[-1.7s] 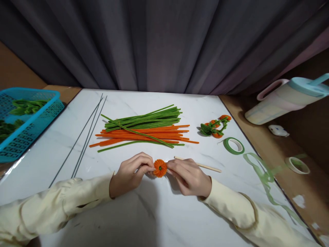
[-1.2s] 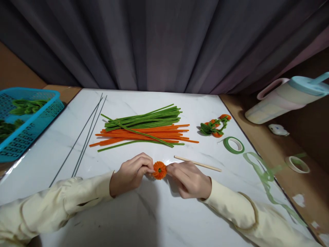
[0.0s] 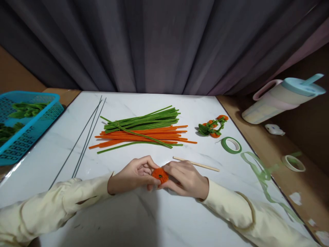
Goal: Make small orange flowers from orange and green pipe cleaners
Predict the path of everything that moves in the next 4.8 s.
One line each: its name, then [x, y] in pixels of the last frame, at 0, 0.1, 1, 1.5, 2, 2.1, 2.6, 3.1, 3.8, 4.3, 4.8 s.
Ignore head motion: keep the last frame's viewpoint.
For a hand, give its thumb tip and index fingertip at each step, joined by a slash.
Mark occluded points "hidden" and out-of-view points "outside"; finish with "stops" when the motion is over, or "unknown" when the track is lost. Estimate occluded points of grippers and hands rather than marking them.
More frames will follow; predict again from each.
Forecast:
left hand: [162, 183]/[157, 173] [161, 184]/[156, 176] [160, 182]/[152, 175] [161, 182]/[153, 176] [156, 181]/[159, 173] [156, 182]/[160, 175] [156, 183]/[160, 177] [156, 181]/[163, 177] stops
right hand: [159, 187]/[162, 174] [161, 187]/[164, 179] [161, 182]/[171, 184] [162, 183]/[172, 186] [164, 177]/[170, 182] [163, 178]/[169, 184] [162, 180]/[172, 185] [163, 177]/[168, 184] stops

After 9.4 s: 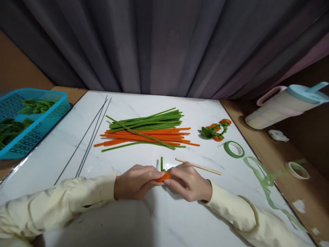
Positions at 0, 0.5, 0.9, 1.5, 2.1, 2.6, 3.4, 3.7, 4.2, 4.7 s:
orange pipe cleaner flower with green stem: [164, 177] [165, 178] [162, 178] [163, 180] [163, 179] [163, 176] [162, 170] [163, 165] [163, 165] [161, 163]
left hand: [159, 183]/[168, 177] [158, 183]/[168, 179] [157, 182]/[166, 176] [156, 182]/[167, 178] [156, 182]/[167, 176] [157, 179]/[167, 173] [159, 168]/[162, 165] [157, 171]/[166, 157] [158, 165]/[166, 157] [156, 161]/[162, 156]
right hand: [167, 180]/[172, 184] [167, 181]/[173, 188] [170, 182]/[171, 186] [169, 184]/[166, 183] [168, 179]/[166, 184] [171, 172]/[170, 182] [164, 179]/[170, 171] [168, 173]/[170, 173] [170, 170]/[169, 173] [170, 169]/[166, 170]

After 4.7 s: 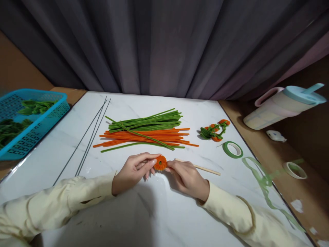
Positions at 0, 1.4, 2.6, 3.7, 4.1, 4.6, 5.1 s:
orange pipe cleaner flower with green stem: [160, 163] [160, 168] [160, 169] [160, 173] [160, 172] [160, 172] [161, 176]
left hand: [155, 161]/[161, 156] [160, 168]/[162, 162] [160, 171]/[162, 163] [160, 175]/[162, 169] [159, 172]/[162, 166] [159, 171]/[160, 165] [161, 173]/[162, 171]
right hand: [169, 170]/[165, 171] [170, 174]/[166, 174] [171, 172]/[167, 172] [176, 179]/[167, 181] [170, 176]/[167, 177] [165, 179]/[165, 171] [161, 191]/[164, 171]

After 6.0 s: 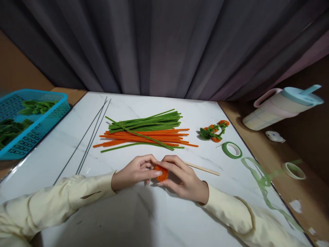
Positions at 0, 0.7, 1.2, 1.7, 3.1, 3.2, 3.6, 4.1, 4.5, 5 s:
orange pipe cleaner flower with green stem: [161, 172] [162, 172] [163, 177] [163, 175] [159, 164] [158, 164] [158, 167] [160, 167] [160, 169] [160, 170]
left hand: [162, 173]/[159, 170] [163, 170]/[161, 177] [164, 176]/[159, 180] [164, 174]/[158, 178] [162, 170]/[164, 157] [163, 171]/[164, 158] [164, 175]/[164, 165] [158, 162]/[165, 160] [160, 164]/[164, 162] [161, 167]/[162, 165]
right hand: [161, 184]/[157, 163] [162, 179]/[158, 161] [159, 182]/[157, 171] [159, 189]/[157, 167] [169, 172]/[163, 170] [169, 172]/[163, 170] [169, 174]/[162, 171] [170, 173]/[165, 170] [171, 173]/[164, 170] [172, 174]/[164, 173]

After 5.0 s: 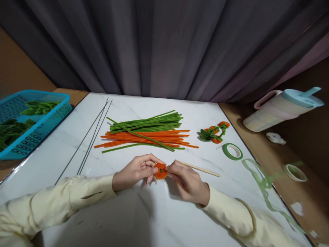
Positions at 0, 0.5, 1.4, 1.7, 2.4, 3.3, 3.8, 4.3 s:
orange pipe cleaner flower with green stem: [160, 171] [162, 169] [161, 171] [161, 169] [162, 170] [158, 164] [162, 170] [161, 171]
left hand: [161, 168]/[163, 166] [159, 164]/[165, 163] [159, 169]/[164, 166] [158, 165]/[164, 162] [158, 164]/[163, 165] [156, 161]/[158, 164] [165, 161]/[164, 173] [165, 160]/[161, 172]
right hand: [172, 175]/[165, 174] [174, 174]/[167, 172] [173, 175]/[165, 172] [172, 172]/[169, 168] [163, 178]/[165, 166] [171, 171]/[165, 167] [173, 163]/[169, 170] [170, 162]/[170, 172]

